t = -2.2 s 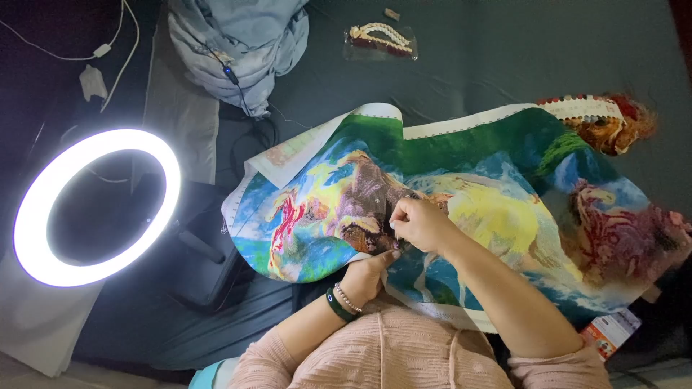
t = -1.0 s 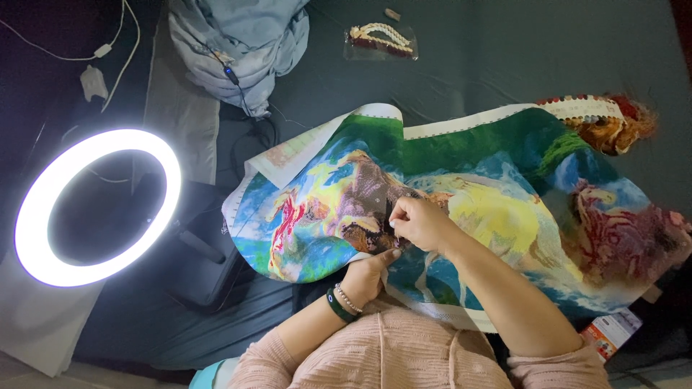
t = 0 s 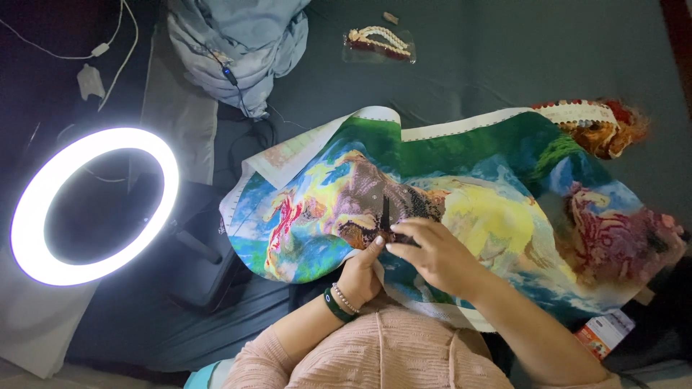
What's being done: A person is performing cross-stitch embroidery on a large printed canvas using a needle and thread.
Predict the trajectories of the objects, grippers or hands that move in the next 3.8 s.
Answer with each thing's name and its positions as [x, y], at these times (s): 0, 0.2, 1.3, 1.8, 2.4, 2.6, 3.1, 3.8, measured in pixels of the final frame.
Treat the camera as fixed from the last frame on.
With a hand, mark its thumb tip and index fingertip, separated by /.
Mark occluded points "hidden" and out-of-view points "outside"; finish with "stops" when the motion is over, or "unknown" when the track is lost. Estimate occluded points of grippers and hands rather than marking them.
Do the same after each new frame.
embroidery needle with thread: [387, 240] [385, 238] hidden [404, 251] [398, 241] [393, 234] stops
left hand: [380, 239]/[389, 260] [382, 232]/[394, 242] [380, 265]/[386, 236] [386, 241]/[377, 272] [404, 239]/[400, 245] [398, 248]/[386, 267] [392, 253]/[389, 258] [399, 251]/[396, 247]

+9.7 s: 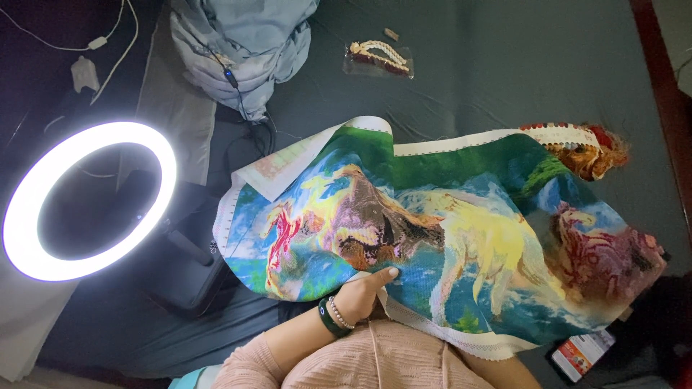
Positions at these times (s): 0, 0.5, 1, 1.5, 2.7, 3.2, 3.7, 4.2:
embroidery needle with thread: hidden hidden hidden [389, 254] [402, 267] [403, 265] [401, 266] [395, 262]
left hand: [385, 285]/[395, 265] [393, 271]/[383, 304] [383, 286]/[394, 261] [389, 263]/[396, 263] [383, 283]/[393, 258] [390, 266]/[378, 296] [393, 263]/[392, 302] [382, 285]/[386, 250]

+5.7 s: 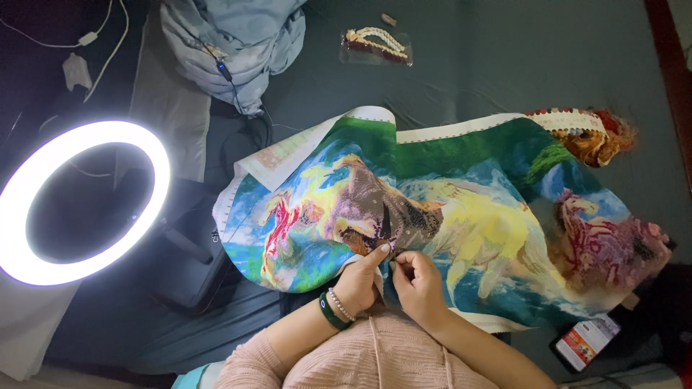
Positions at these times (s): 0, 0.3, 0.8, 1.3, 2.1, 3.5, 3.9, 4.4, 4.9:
embroidery needle with thread: [393, 257] [393, 257] [392, 255] [392, 256] [396, 257] [396, 262] [394, 262] [382, 242] [439, 180]
left hand: [386, 245]/[374, 278] [387, 247]/[373, 274] [388, 246]/[371, 268] [388, 246]/[384, 257] [379, 277]/[391, 253] [388, 252]/[379, 290] [384, 251]/[376, 284] [381, 258]/[384, 269] [396, 257]/[382, 290]
right hand: [394, 265]/[397, 264] [393, 266]/[396, 268] [394, 264]/[396, 265] [397, 264]/[397, 263] [401, 264]/[402, 263] [401, 268]/[403, 270] [400, 277]/[399, 267] [397, 247]/[390, 237] [466, 142]/[464, 140]

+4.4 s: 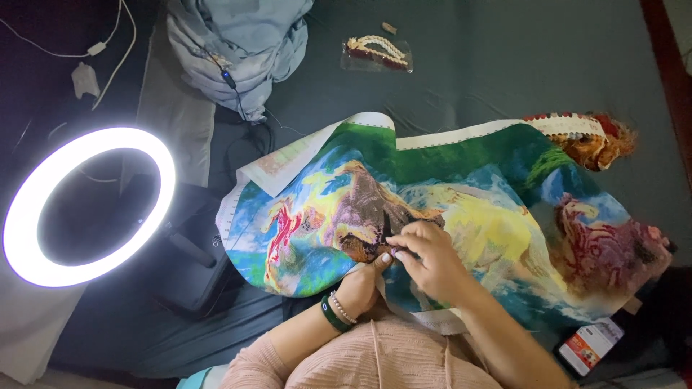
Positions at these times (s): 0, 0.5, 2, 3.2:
embroidery needle with thread: [385, 244] [440, 182] [406, 256] hidden
left hand: [384, 260]/[387, 271] [398, 259]/[385, 292] [396, 258]/[383, 296] [392, 263]/[383, 279]
right hand: [400, 249]/[393, 239] [466, 145]/[464, 144] [413, 265]/[410, 254] [394, 299]/[392, 295]

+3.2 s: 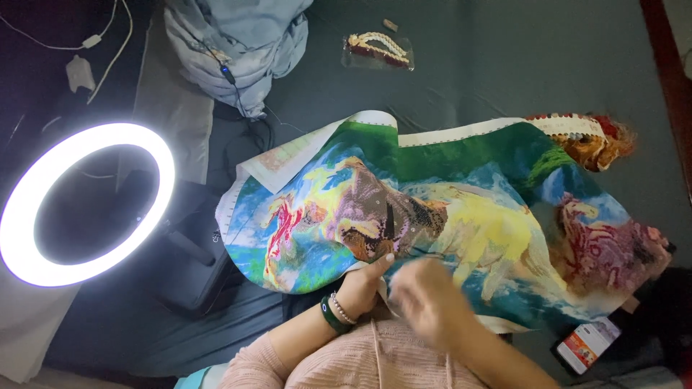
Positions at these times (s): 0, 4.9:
left hand: [391, 261]/[382, 277] [393, 276]/[403, 258]

